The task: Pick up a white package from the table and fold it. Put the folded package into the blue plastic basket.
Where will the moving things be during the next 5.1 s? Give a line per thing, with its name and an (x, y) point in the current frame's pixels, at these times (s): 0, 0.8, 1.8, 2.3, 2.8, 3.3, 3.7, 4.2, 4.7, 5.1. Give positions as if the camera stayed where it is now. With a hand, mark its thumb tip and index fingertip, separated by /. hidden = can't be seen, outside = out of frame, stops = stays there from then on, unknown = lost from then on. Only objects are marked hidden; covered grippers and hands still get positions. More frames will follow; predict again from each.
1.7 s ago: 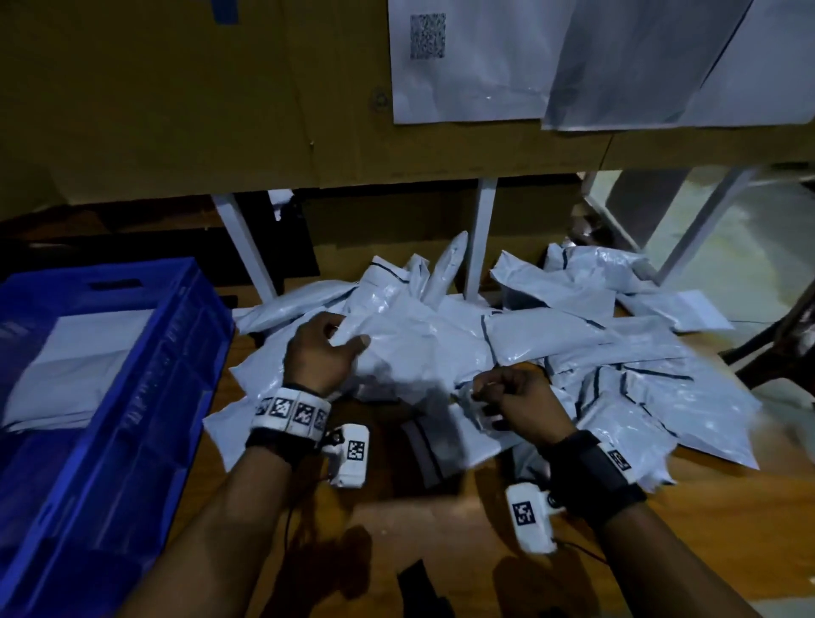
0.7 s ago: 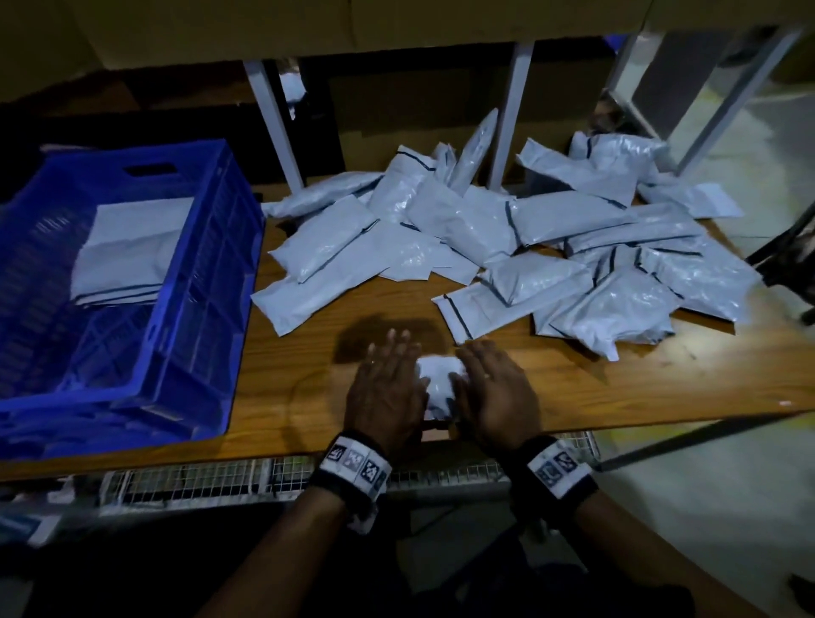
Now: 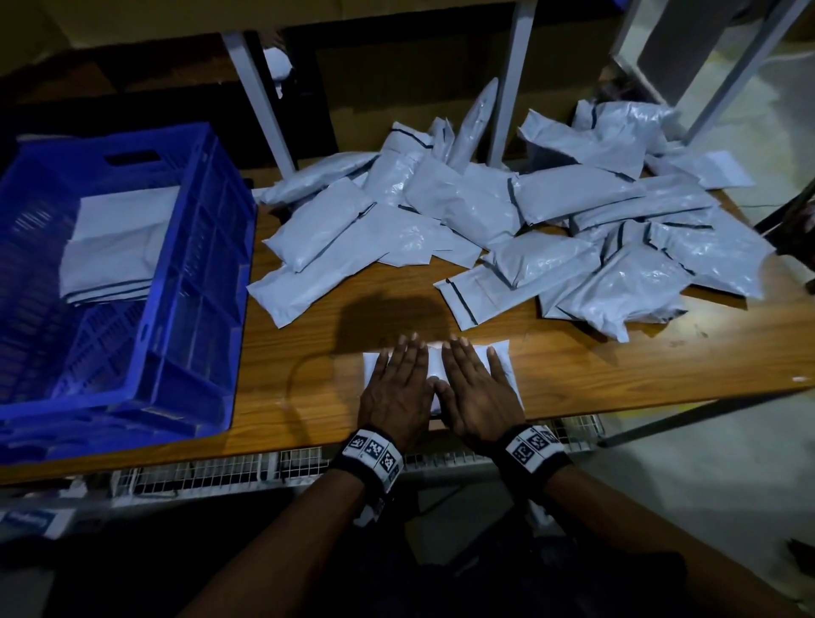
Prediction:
white plastic package with black stripe: (438, 378) (439, 380) (417, 345) (429, 373) (431, 378) (430, 380) (433, 384) (431, 384) (412, 384) (396, 365)
left hand: (433, 382)/(423, 344) (431, 376)/(422, 342) (382, 368)/(390, 349) (416, 434)/(407, 394) (415, 391)/(403, 361) (416, 394)/(408, 358) (416, 395)/(408, 358) (418, 391)/(411, 357) (416, 404)/(372, 363) (378, 400)/(346, 376)
right hand: (440, 379)/(446, 346) (441, 378)/(447, 347) (445, 370)/(439, 340) (464, 422)/(456, 401) (426, 387)/(422, 353) (427, 391)/(428, 353) (426, 390)/(426, 354) (426, 389)/(423, 351) (429, 383)/(437, 339) (436, 348)/(453, 298)

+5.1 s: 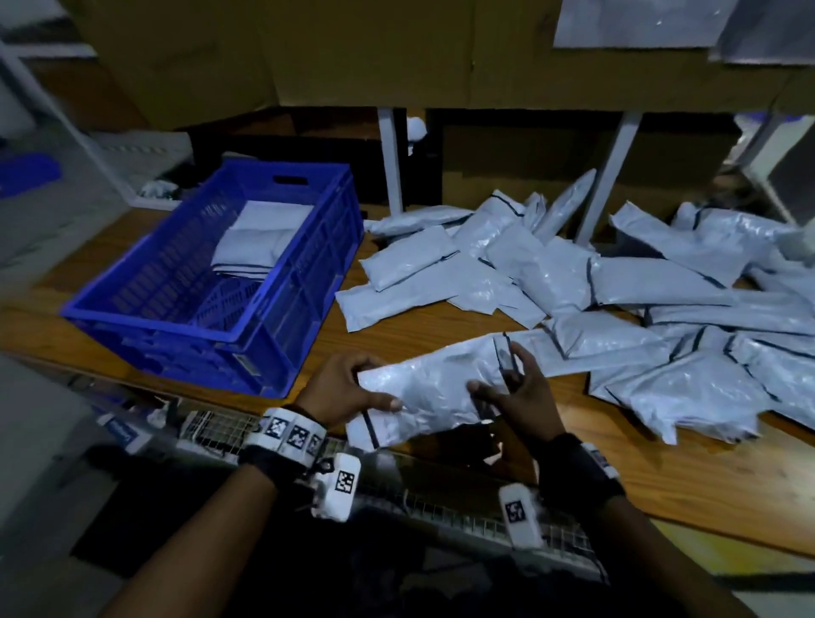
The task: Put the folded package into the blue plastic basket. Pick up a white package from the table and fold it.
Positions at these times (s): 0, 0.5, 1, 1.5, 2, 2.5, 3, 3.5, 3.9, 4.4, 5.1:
white plastic package with black stripe: (433, 391) (244, 283) (215, 191) (269, 187) (278, 199) (272, 203) (279, 208) stops
white plastic package with black stripe: (601, 333) (601, 333) (601, 333) (601, 333) (601, 333) (601, 333) (601, 333) (601, 333) (601, 333) (600, 335) (543, 358)
left hand: (404, 404)/(386, 380) (169, 270)/(150, 240) (144, 176)/(132, 157) (214, 173)/(213, 170) (230, 178)/(228, 170) (226, 173)/(222, 166) (150, 158)/(142, 166) (133, 233)/(139, 236) (420, 333)/(399, 338) (571, 309)/(549, 323) (497, 354)/(493, 346)
right hand: (470, 383)/(500, 346) (309, 286)/(319, 276) (257, 197)/(264, 190) (303, 167)/(320, 172) (306, 176)/(308, 188) (286, 182)/(308, 179) (246, 160)/(257, 169) (312, 268)/(329, 281) (467, 354)/(477, 367) (589, 349)/(606, 351) (619, 345)/(620, 354)

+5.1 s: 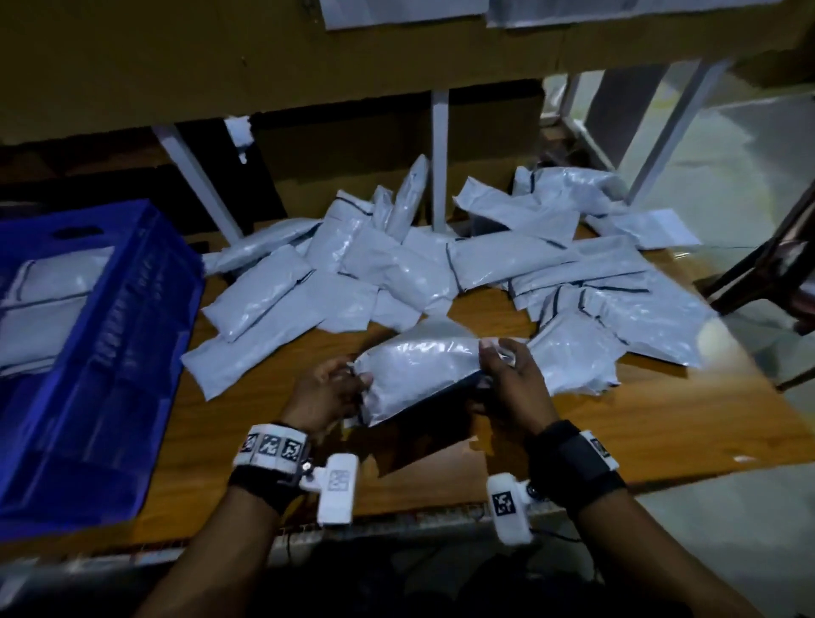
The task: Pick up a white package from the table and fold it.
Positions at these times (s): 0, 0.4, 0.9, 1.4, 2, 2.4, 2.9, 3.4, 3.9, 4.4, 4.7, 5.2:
white plastic package with black stripe: (420, 370) (363, 451) (346, 462) (362, 462) (365, 456) (366, 458) (369, 457) (369, 455) (356, 474) (337, 506) (353, 474) (350, 466)
left hand: (369, 383)/(362, 377) (305, 456)/(300, 441) (325, 443)/(326, 397) (342, 463)/(344, 414) (347, 456)/(344, 412) (346, 459)/(344, 413) (368, 463)/(363, 414) (371, 459)/(368, 414) (361, 500)/(349, 428) (287, 505)/(299, 475) (313, 443)/(303, 420) (337, 439)/(329, 407)
right hand: (480, 343)/(489, 344) (430, 442)/(441, 424) (344, 442)/(349, 406) (349, 457)/(363, 419) (350, 456)/(364, 415) (345, 455)/(362, 417) (385, 461)/(402, 418) (386, 461)/(398, 415) (376, 480)/(404, 427) (424, 495)/(414, 474) (416, 448)/(432, 415) (376, 442)/(393, 405)

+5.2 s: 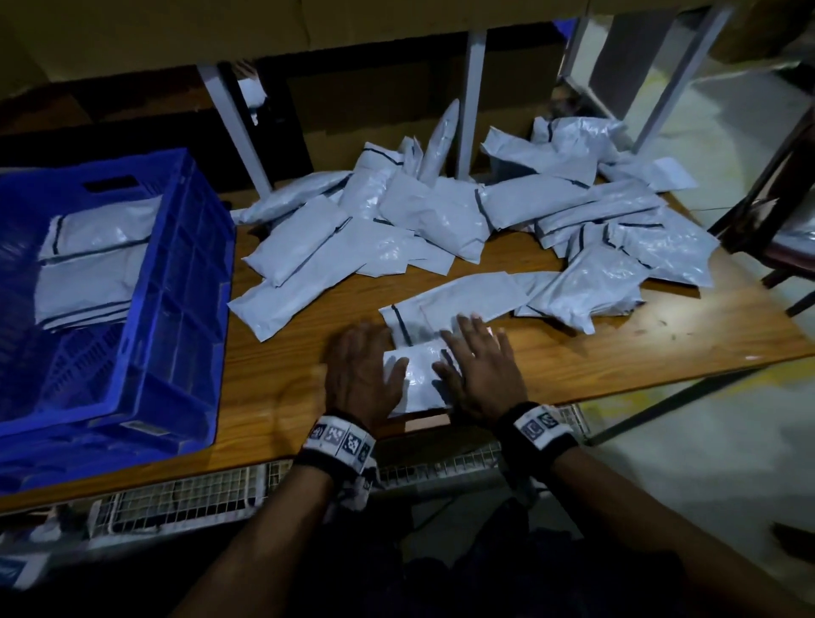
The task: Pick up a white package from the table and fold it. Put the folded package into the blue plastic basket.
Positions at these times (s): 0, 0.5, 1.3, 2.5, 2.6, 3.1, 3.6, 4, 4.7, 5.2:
white plastic package with black stripe: (423, 377) (428, 380) (428, 382) (421, 384) (423, 388) (381, 366) (247, 355) (58, 297) (47, 253) (70, 265)
left hand: (403, 358)/(389, 334) (426, 373)/(421, 339) (426, 378)/(420, 344) (416, 384)/(393, 357) (414, 393)/(387, 372) (376, 367)/(374, 369) (108, 350)/(121, 343) outside outside outside
right hand: (440, 359)/(446, 331) (439, 380)/(442, 339) (437, 381)/(439, 349) (434, 381)/(452, 340) (449, 379)/(467, 344) (430, 399)/(431, 393) (318, 370)/(320, 339) (113, 275)/(140, 237) (120, 231)/(141, 202) (120, 236)/(140, 225)

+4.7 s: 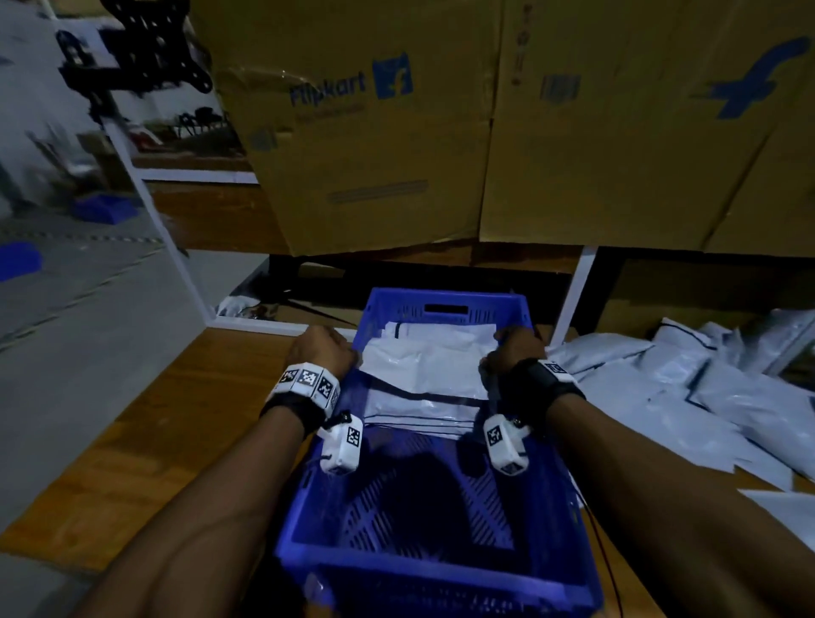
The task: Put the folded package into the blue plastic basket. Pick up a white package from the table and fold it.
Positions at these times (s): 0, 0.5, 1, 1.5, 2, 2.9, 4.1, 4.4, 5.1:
white plastic package with black stripe: (425, 367) (428, 378) (428, 376) (450, 386) stops
white plastic package with black stripe: (787, 512) (787, 512) (787, 512) (787, 512) (787, 512) (804, 531) outside outside outside
left hand: (359, 356)/(349, 356) (388, 354)/(377, 343) (393, 350)/(379, 340) (442, 361)/(425, 347) outside/(804, 565) outside/(813, 548) outside outside outside
right hand: (488, 363)/(501, 340) (476, 364)/(487, 357) (488, 352)/(500, 348) (547, 348)/(541, 352) outside outside outside outside outside

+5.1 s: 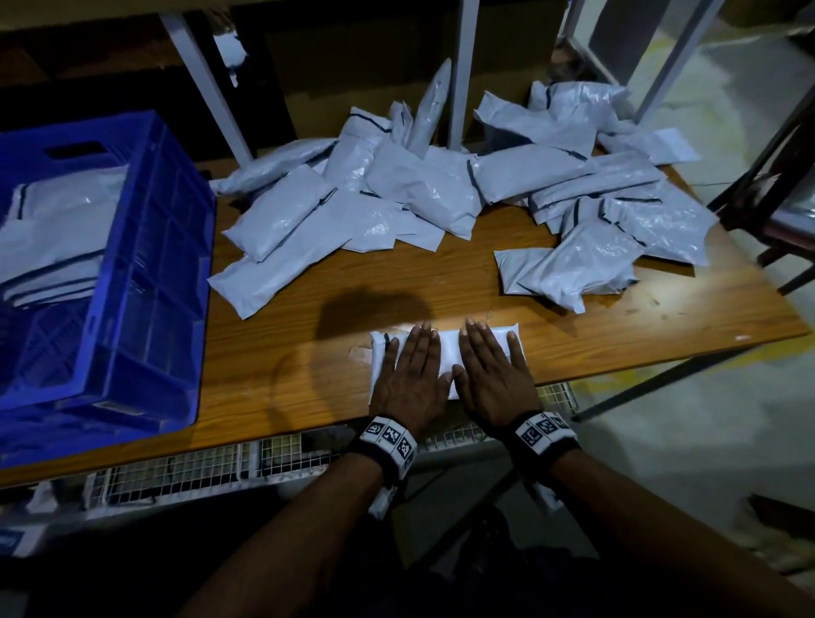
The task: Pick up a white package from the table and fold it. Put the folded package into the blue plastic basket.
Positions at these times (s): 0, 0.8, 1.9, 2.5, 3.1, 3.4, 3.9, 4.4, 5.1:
white plastic package with black stripe: (447, 363) (446, 361) (420, 324) (421, 360) (418, 360) (421, 360) (420, 361) (408, 362) (177, 316)
left hand: (448, 372)/(431, 336) (447, 372)/(436, 336) (399, 306)/(399, 305) (397, 413)/(396, 403) (426, 369)/(404, 332) (421, 371)/(405, 329) (420, 371)/(407, 330) (387, 376)/(368, 335) (94, 352)/(69, 330)
right hand: (461, 367)/(467, 333) (461, 367)/(463, 336) (460, 338)/(452, 278) (474, 404)/(470, 384) (428, 353)/(427, 318) (431, 355)/(432, 320) (432, 351)/(433, 317) (450, 360)/(439, 315) (266, 300)/(235, 291)

